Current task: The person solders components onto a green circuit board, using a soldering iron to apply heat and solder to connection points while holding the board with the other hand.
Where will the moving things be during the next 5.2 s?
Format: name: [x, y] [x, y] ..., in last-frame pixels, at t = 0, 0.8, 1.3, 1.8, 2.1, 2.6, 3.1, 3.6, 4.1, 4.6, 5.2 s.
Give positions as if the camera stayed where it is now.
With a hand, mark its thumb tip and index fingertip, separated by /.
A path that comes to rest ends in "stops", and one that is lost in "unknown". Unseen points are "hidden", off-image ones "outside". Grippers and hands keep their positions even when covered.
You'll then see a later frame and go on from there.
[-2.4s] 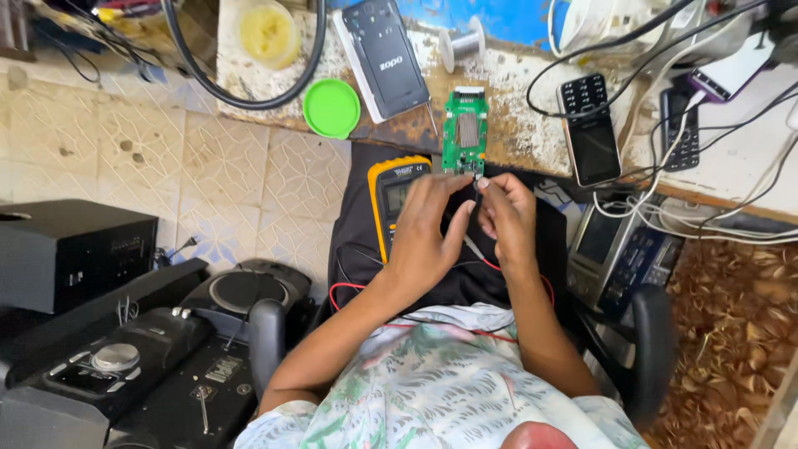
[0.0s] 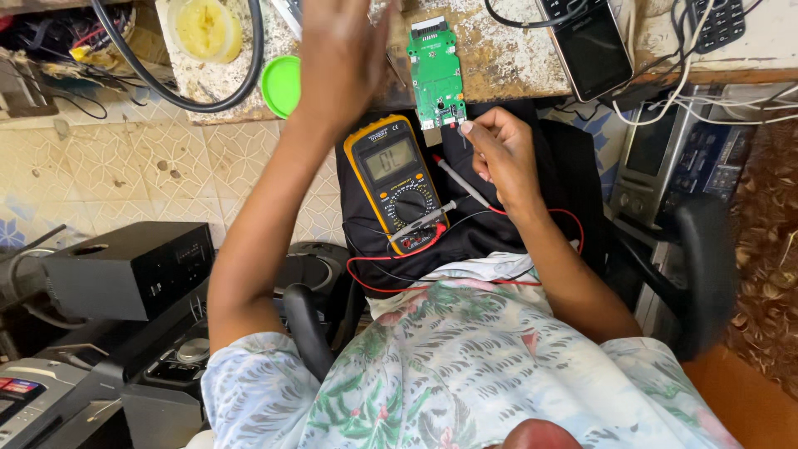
green circuit board: [438, 75] [433, 63] [433, 67] [437, 74] [436, 72] [448, 83] [465, 130] [467, 137] [447, 147] [450, 199] [439, 205]
left hand: [385, 8]/outside [456, 123]/[464, 111] [449, 127]/[465, 119] [451, 138]/[464, 123] [446, 137]/[461, 117] [435, 72]/[441, 62] [448, 107]/[451, 96] [450, 113]/[452, 104] [427, 120]/[425, 102] [432, 165]/[436, 151] [420, 173]/[415, 168]
right hand: [466, 124]/[476, 140] [467, 123]/[466, 130] [470, 129]/[466, 137] [475, 130]/[473, 145] [478, 135]/[476, 125] [474, 105]/[486, 72] [480, 134]/[482, 116] [483, 138]/[488, 124] [460, 145]/[464, 138] [440, 163]/[442, 143] [378, 49]/outside

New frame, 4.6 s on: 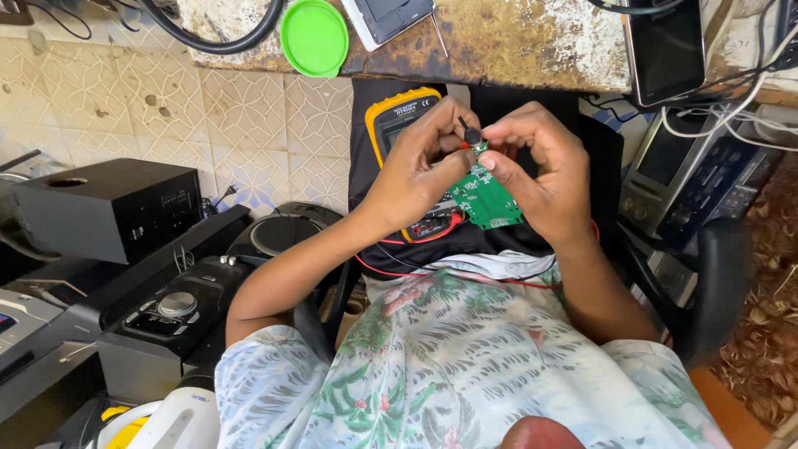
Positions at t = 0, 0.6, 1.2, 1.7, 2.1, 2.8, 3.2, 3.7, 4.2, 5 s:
green circuit board: [485, 193] [468, 196] [462, 203] [456, 199] [449, 196] [456, 177] [452, 187] [443, 179] [435, 171] [434, 172]
soldering iron: hidden hidden hidden hidden hidden hidden hidden [547, 178] [524, 156] [528, 158]
solder wire spool: outside outside outside outside [470, 12] [480, 1] [480, 1] hidden hidden hidden
left hand: [470, 152]/[479, 137] [452, 158]/[449, 151] [446, 164]/[441, 157] [437, 161]/[430, 153] [428, 155]/[411, 157] [428, 139]/[430, 129] [429, 145]/[427, 137] [422, 144]/[418, 137] stops
right hand: [482, 153]/[487, 129] [435, 6]/outside [481, 8]/outside [517, 1]/outside outside unknown

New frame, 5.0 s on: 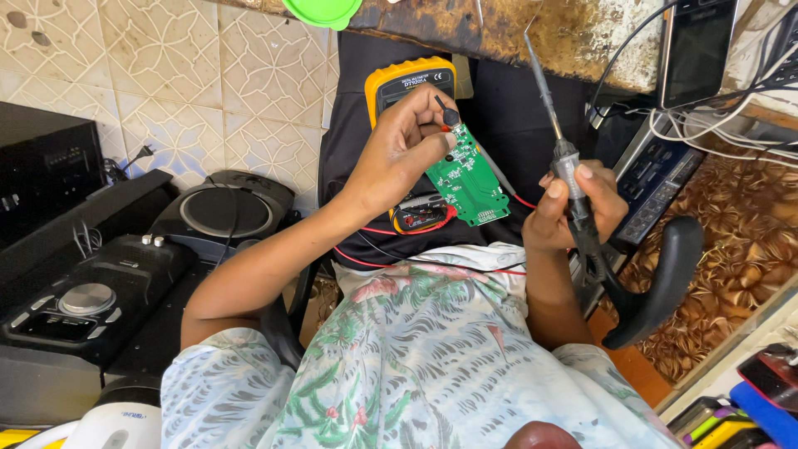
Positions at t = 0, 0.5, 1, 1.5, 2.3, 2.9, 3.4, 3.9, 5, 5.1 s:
green circuit board: [468, 177] [468, 178] [459, 176] [451, 178] [449, 178] [448, 179] [449, 179] [449, 179] [464, 172] [465, 172]
soldering iron: [569, 168] [575, 171] [609, 229] [575, 234] [570, 234] [562, 229] [573, 237] [572, 235] [589, 236] [574, 235]
left hand: [454, 139]/[447, 134] [453, 138]/[448, 134] [449, 141]/[435, 135] [442, 145]/[431, 138] [440, 145]/[431, 135] [440, 145]/[432, 135] [441, 145]/[432, 134] [442, 145]/[431, 136] [457, 140]/[446, 131] [457, 140]/[445, 132]
right hand: [565, 183]/[580, 177] [575, 189]/[593, 184] [641, 261]/[646, 235] [597, 257]/[609, 241] [590, 258]/[604, 240] [580, 252]/[596, 235] [593, 265]/[603, 244] [594, 264]/[608, 244] [614, 261]/[623, 242] [602, 264]/[612, 244]

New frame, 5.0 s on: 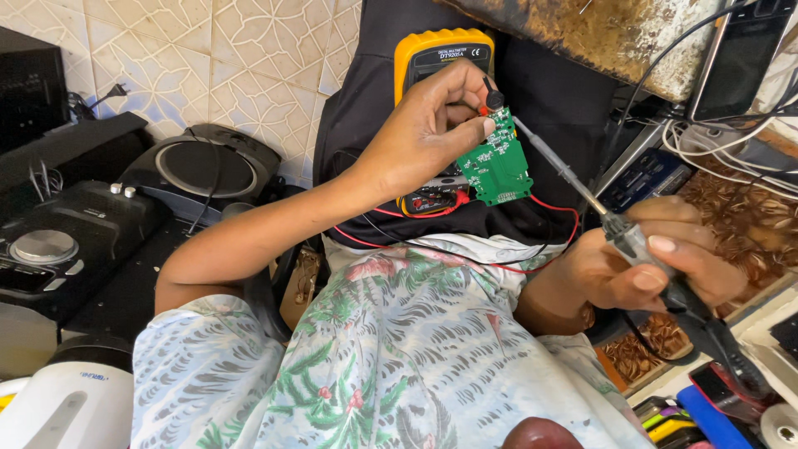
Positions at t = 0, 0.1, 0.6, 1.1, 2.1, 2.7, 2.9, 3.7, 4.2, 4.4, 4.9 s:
soldering iron: [630, 243] [615, 241] [594, 244] [581, 243] [579, 244] [578, 249] [575, 247] [594, 257] [587, 241] stops
right hand: [661, 272]/[661, 253] [647, 273]/[650, 254] [620, 276]/[627, 260] [599, 271]/[613, 258] [596, 269]/[611, 258] [592, 276]/[608, 265] [591, 273]/[606, 264] [614, 293]/[626, 283] [615, 265]/[625, 263] stops

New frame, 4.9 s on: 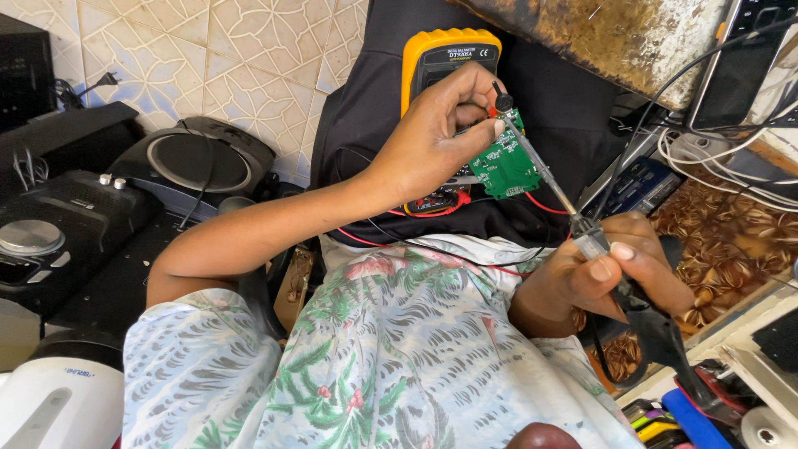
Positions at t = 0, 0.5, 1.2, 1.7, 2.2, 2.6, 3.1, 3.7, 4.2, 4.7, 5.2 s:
green circuit board: [506, 156] [507, 156] [507, 155] [505, 160] [501, 169] [513, 184] [509, 177] [525, 213] [529, 211] [534, 210] [537, 201]
soldering iron: [591, 242] [592, 242] [592, 240] [592, 246] [632, 237] [601, 206] [597, 186] [614, 192] [613, 190] [615, 190] [622, 180]
left hand: [501, 124]/[500, 112] [501, 124]/[499, 112] [499, 125]/[494, 113] [497, 126]/[492, 112] [497, 126]/[485, 113] [501, 140]/[483, 125] [503, 138]/[503, 114] [509, 174]/[519, 149] [507, 164]/[520, 146] [516, 167]/[526, 146] [516, 181]/[525, 141]
right hand: [616, 267]/[627, 263] [616, 267]/[626, 262] [617, 265]/[628, 263] [617, 268]/[626, 264] [624, 266]/[657, 241] [569, 234]/[603, 200] [548, 197]/[575, 181] [567, 204]/[596, 192] [571, 203]/[594, 191] [572, 204]/[594, 191] [578, 198]/[606, 181]

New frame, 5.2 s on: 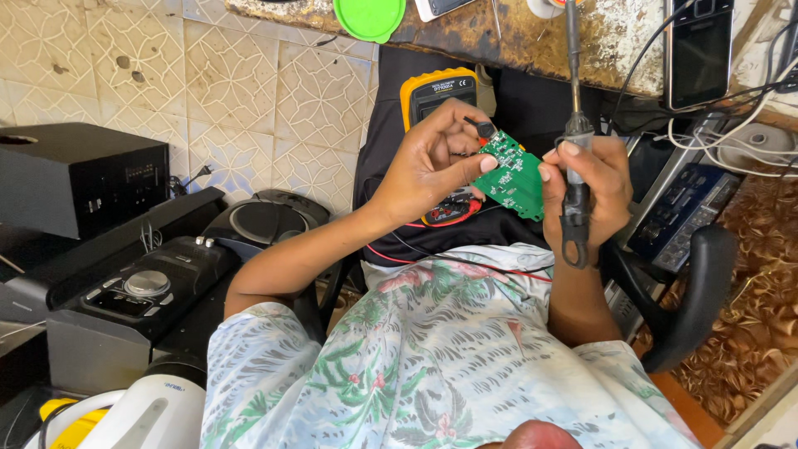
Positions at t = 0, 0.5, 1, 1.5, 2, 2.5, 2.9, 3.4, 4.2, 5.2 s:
soldering iron: [577, 141] [589, 154] [579, 146] [579, 146] [636, 228] [599, 226] [594, 224] [591, 223] [590, 226] [586, 228]
left hand: [490, 161]/[490, 127] [485, 153]/[473, 134] [481, 152]/[481, 127] [482, 152]/[484, 127] [487, 151]/[473, 137] stops
right hand: [545, 165]/[564, 145] [579, 167]/[590, 151] [564, 156]/[574, 140] [565, 156]/[575, 140] [658, 252]/[657, 225] [628, 244]/[628, 228] [621, 241]/[623, 225] [618, 241]/[620, 225] [616, 244]/[620, 229] [610, 243]/[615, 231]

